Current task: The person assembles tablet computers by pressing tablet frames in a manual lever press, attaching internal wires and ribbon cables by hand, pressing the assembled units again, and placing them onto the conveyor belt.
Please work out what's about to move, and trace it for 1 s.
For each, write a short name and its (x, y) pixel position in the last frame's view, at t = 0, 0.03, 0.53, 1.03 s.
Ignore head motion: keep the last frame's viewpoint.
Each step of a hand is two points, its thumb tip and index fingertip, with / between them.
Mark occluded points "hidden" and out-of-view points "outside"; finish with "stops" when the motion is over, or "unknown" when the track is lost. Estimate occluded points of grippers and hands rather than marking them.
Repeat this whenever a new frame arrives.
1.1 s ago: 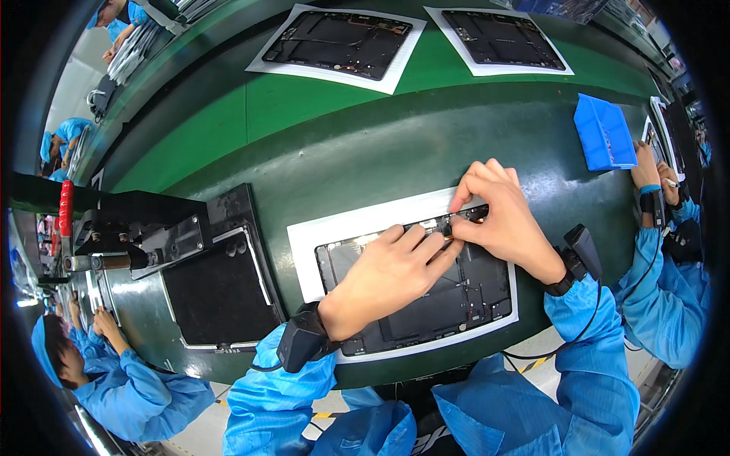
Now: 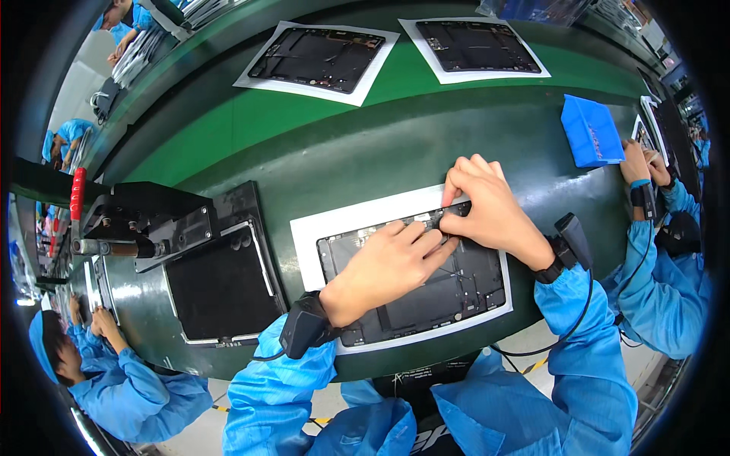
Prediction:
left hand: (428, 259)/(456, 242) (428, 259)/(456, 242) (403, 317)/(429, 288) (348, 309)/(337, 293)
right hand: (452, 220)/(456, 203) (452, 220)/(456, 203) (501, 226)/(505, 217) (524, 245)/(526, 231)

